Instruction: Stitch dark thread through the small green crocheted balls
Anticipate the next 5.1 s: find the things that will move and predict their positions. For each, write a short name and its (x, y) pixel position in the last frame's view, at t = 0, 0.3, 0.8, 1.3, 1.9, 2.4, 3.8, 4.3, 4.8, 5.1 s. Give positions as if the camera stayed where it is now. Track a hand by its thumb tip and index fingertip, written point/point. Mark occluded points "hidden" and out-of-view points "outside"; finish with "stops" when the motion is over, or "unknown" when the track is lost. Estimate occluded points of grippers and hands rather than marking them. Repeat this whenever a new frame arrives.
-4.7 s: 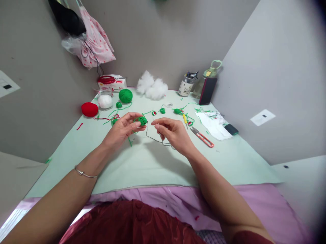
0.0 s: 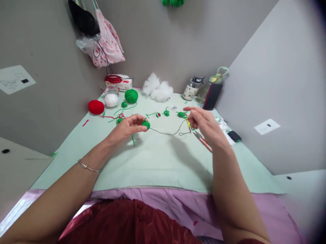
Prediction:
small green crocheted ball: (146, 125) (147, 126) (147, 126) (148, 128) (149, 130) (150, 129) (150, 131) (143, 126) (144, 124) (146, 125)
dark thread with needle: (175, 133) (162, 136) (155, 138) (154, 138) (155, 138) (155, 139) (152, 145) (153, 143) (155, 141) (157, 139)
left hand: (148, 128)/(146, 123) (149, 131)/(148, 123) (150, 131)/(149, 124) (151, 134)/(149, 125) (152, 136)/(149, 127) (153, 135)/(151, 128) (157, 136)/(153, 130) (147, 130)/(144, 124) (147, 126)/(145, 121) (150, 129)/(147, 123)
right hand: (191, 109)/(185, 112) (167, 125)/(165, 126) (159, 130)/(156, 133) (158, 131)/(156, 135) (155, 132)/(155, 135) stops

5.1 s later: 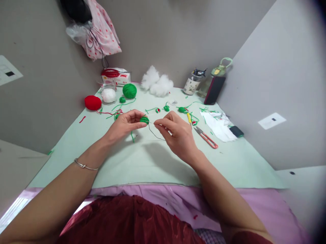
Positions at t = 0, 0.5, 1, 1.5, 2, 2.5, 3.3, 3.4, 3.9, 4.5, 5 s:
small green crocheted ball: (144, 121) (147, 121) (151, 128) (151, 128) (150, 126) (148, 124) (151, 130) (152, 130) (154, 126) stops
dark thread with needle: (155, 136) (157, 134) (165, 134) (167, 132) (167, 134) (165, 131) (163, 136) stops
left hand: (148, 125)/(145, 119) (147, 122)/(146, 119) (155, 133)/(153, 127) (151, 125)/(153, 126) (152, 129)/(152, 124) (150, 129)/(149, 121) (154, 136)/(154, 126) (154, 136)/(154, 127) (156, 133)/(155, 123) (154, 132)/(156, 124) (155, 132)/(156, 126)
right hand: (158, 124)/(154, 128) (155, 121)/(158, 126) (166, 115)/(169, 119) (168, 114)/(171, 118) (166, 119)/(168, 124) (163, 127)/(162, 132) (159, 130)/(158, 133) (159, 130)/(158, 133) (160, 126)/(161, 129) (165, 127)/(160, 129) (163, 128)/(160, 129)

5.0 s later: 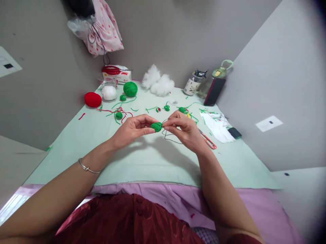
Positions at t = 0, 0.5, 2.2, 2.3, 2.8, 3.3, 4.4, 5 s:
small green crocheted ball: (156, 127) (157, 129) (143, 112) (146, 114) (148, 118) (150, 121) (151, 123) (150, 124)
dark thread with needle: (166, 134) (166, 135) (178, 144) (173, 142) (154, 137) (154, 137) (157, 136) (154, 137)
left hand: (156, 131)/(158, 124) (157, 133)/(158, 127) (145, 118)/(142, 110) (147, 119)/(145, 113) (150, 123)/(150, 116) (151, 125)/(152, 118) (154, 128)/(152, 121) (155, 128)/(153, 124)
right hand: (165, 127)/(161, 128) (165, 128)/(162, 130) (250, 100)/(241, 99) (189, 114)/(187, 115) (163, 122)/(158, 128) (162, 124)/(157, 129) (159, 126)/(156, 128) (157, 126)/(154, 126)

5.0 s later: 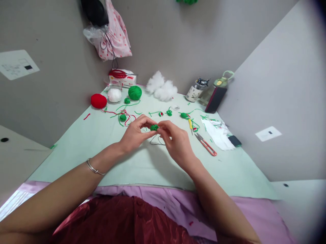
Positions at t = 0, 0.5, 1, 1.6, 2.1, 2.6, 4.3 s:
small green crocheted ball: (154, 128) (148, 126) (151, 126) (153, 128) (155, 131) (159, 136) (145, 120)
dark thread with needle: (157, 140) hidden hidden (161, 140) (162, 143) (168, 142) (182, 143)
left hand: (159, 132)/(157, 127) (149, 130)/(150, 126) (153, 131)/(153, 123) (156, 133)/(156, 127) (157, 137)/(161, 130) (159, 139)/(164, 135) (146, 124)/(146, 120)

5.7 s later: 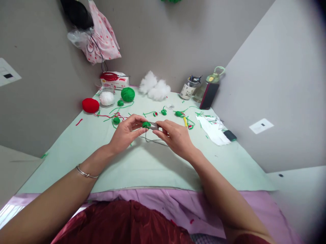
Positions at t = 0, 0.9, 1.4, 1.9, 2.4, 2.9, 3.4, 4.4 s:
small green crocheted ball: (146, 125) (149, 130) (132, 114) (131, 122) (131, 122) (131, 122) (131, 122) hidden
dark thread with needle: (155, 141) (155, 141) (155, 141) (143, 151) (154, 138) (185, 122) (144, 134) (145, 134)
orange thread snips: (159, 127) (159, 130) (191, 134) (198, 140) stops
left hand: (149, 129)/(146, 124) (151, 134)/(149, 127) (134, 115)/(133, 113) (125, 113)/(125, 109) (158, 140)/(164, 137) (141, 126)/(140, 131) (146, 127)/(146, 134) (133, 112)/(134, 111)
right hand: (154, 130)/(155, 128) (154, 131)/(155, 132) (187, 127)/(185, 130) (142, 136)/(143, 138) (158, 116)/(160, 119) (281, 98)/(249, 107) (146, 134)/(147, 138) (137, 142)/(139, 150)

